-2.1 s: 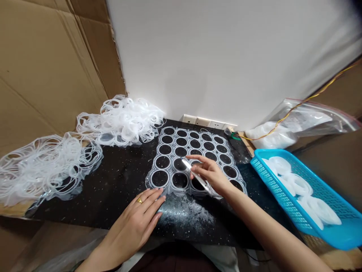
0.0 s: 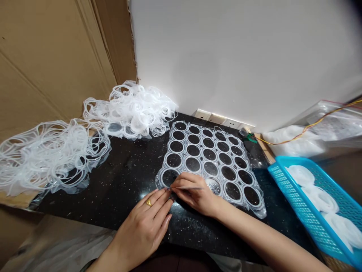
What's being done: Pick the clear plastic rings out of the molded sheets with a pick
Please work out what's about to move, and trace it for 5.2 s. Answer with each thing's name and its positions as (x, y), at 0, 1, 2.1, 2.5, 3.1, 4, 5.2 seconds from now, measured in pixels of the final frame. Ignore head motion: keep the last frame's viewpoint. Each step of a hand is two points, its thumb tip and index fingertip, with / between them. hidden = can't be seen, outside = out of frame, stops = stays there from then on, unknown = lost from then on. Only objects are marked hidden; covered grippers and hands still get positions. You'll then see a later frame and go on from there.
slim metal pick: (182, 189) (205, 132) (190, 155) (191, 156) (187, 169) (213, 126) (205, 131)
left hand: (168, 215)/(176, 201) (168, 210)/(178, 199) (176, 192)/(182, 178) (176, 192)/(182, 179) (175, 193)/(182, 179) (174, 153)/(175, 151) (184, 166)/(183, 169)
right hand: (176, 191)/(172, 193) (191, 134)/(187, 136) (179, 162)/(178, 169) (180, 162)/(177, 167) (180, 165)/(172, 163) (195, 129)/(191, 133) (191, 132)/(185, 136)

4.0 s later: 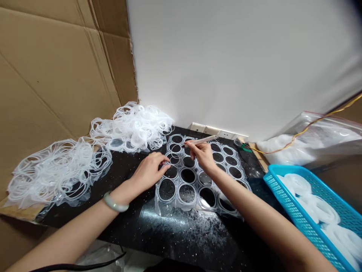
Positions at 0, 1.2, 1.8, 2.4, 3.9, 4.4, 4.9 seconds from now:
slim metal pick: (204, 140) (198, 144) (175, 146) (185, 143) (181, 153) (175, 167) (194, 141)
bunch of thin clear plastic rings: hidden hidden hidden (161, 165) (155, 181) stops
left hand: (170, 165)/(170, 164) (179, 177)/(178, 180) (179, 192)/(182, 194) (165, 164)/(158, 149) (167, 172)/(172, 172) stops
right hand: (187, 142)/(184, 146) (184, 145)/(180, 149) (165, 153)/(162, 156) (172, 154)/(170, 157) (171, 158)/(169, 162) (171, 163)/(170, 163) (187, 141)/(184, 143)

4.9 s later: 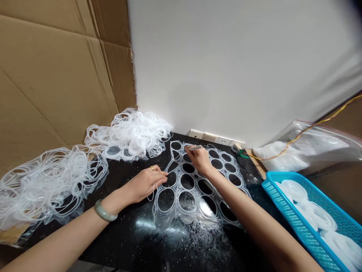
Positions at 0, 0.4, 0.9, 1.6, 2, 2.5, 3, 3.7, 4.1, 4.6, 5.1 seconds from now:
slim metal pick: (194, 148) (191, 152) (190, 154) (187, 173) (186, 175) (194, 147) (184, 149) (183, 150) (178, 157) (195, 132) (190, 138)
bunch of thin clear plastic rings: (152, 192) (153, 189) (167, 174) (168, 163) (163, 161) (161, 167) (159, 173) (160, 173) (160, 173) (159, 173) (164, 162)
left hand: (166, 181)/(171, 181) (165, 179)/(169, 180) (172, 165)/(173, 164) (176, 162)/(175, 164) (172, 156)/(173, 159) (170, 161)/(174, 161) (169, 167)/(175, 165) (169, 166)/(175, 166) (170, 165)/(172, 169) (168, 164)/(173, 164) (172, 158)/(172, 141)
right hand: (187, 149)/(184, 150) (178, 156)/(175, 160) (177, 160)/(174, 163) (180, 170)/(179, 162) (180, 172)/(178, 161) (186, 147)/(182, 157) (173, 152)/(173, 157) (172, 153)/(172, 158) (172, 158)/(169, 159) (185, 132)/(183, 133) (179, 143)/(177, 148)

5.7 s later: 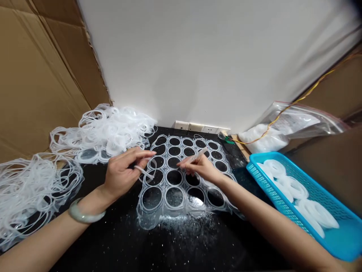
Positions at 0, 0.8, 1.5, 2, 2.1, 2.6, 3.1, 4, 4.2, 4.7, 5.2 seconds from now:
slim metal pick: (193, 158) (189, 194) (191, 197) (188, 224) (189, 221) (205, 149) (221, 153) (192, 175) (193, 179) (200, 174) (202, 177)
bunch of thin clear plastic rings: (147, 170) (154, 254) (155, 255) (156, 254) (155, 254) (154, 256) (155, 252) (174, 208) (176, 214) (180, 265) (161, 216)
left hand: (148, 158)/(155, 154) (168, 234)/(173, 233) (167, 232)/(176, 232) (169, 232)/(172, 238) (168, 233)/(172, 239) (166, 233)/(170, 240) (166, 230)/(173, 237) (180, 205)/(185, 206) (184, 214)/(188, 215) (185, 244)/(199, 236) (166, 201)/(173, 201)
right hand: (181, 166)/(179, 167) (175, 205)/(175, 208) (176, 205)/(175, 209) (177, 213)/(170, 208) (179, 208)/(172, 203) (191, 152)/(189, 153) (201, 153)/(199, 155) (182, 175)/(172, 170) (181, 181)/(171, 176) (187, 175)/(177, 170) (190, 182)/(185, 180)

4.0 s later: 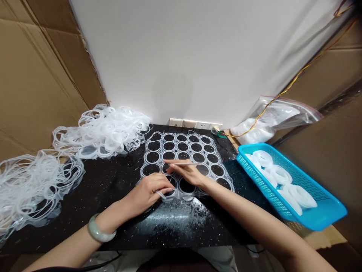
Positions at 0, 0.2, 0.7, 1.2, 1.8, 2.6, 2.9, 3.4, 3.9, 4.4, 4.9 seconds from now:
slim metal pick: (182, 164) (183, 168) (189, 163) (192, 167) (178, 163) (177, 175) (181, 159) (189, 140) (181, 148) (186, 161) (178, 173)
bunch of thin clear plastic rings: (165, 193) (167, 197) (167, 235) (155, 201) (155, 201) (155, 200) (155, 202) (153, 200) (163, 166) (165, 159) (160, 157)
left hand: (170, 189)/(175, 191) (174, 197)/(178, 199) (173, 219)/(185, 212) (159, 188)/(166, 189) (155, 190)/(165, 190) (158, 189)/(164, 191) (157, 189)/(163, 194) (158, 187)/(164, 192) (167, 165)/(168, 166) (172, 158)/(169, 162) (160, 152)/(160, 156)
right hand: (172, 164)/(164, 161) (172, 170)/(163, 166) (177, 164)/(169, 160) (181, 171)/(177, 170) (168, 174)/(168, 174) (167, 175)/(165, 177) (174, 155)/(171, 157) (175, 148)/(174, 149) (168, 159)/(167, 159) (175, 155)/(171, 153) (173, 170)/(166, 154)

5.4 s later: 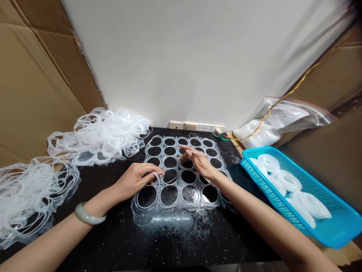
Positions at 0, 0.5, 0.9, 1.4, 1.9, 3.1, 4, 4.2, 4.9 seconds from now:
slim metal pick: (191, 150) (179, 153) (177, 156) (177, 157) (177, 157) (181, 159) (181, 140) (178, 144) (173, 153)
bunch of thin clear plastic rings: (161, 178) (159, 185) (158, 186) (159, 186) (159, 186) (160, 186) (161, 172) stops
left hand: (159, 172)/(164, 176) (162, 179)/(169, 178) (161, 180)/(169, 178) (162, 179)/(167, 181) (161, 179)/(166, 181) (160, 179)/(167, 180) (163, 165)/(170, 163) (163, 164)/(169, 162) (163, 164)/(167, 166)
right hand: (187, 151)/(178, 148) (168, 161)/(168, 165) (168, 165)/(168, 167) (168, 165)/(167, 168) (168, 164)/(167, 168) (177, 157)/(175, 159) (169, 150)/(172, 150) (168, 152)/(170, 152) (170, 152)/(168, 155)

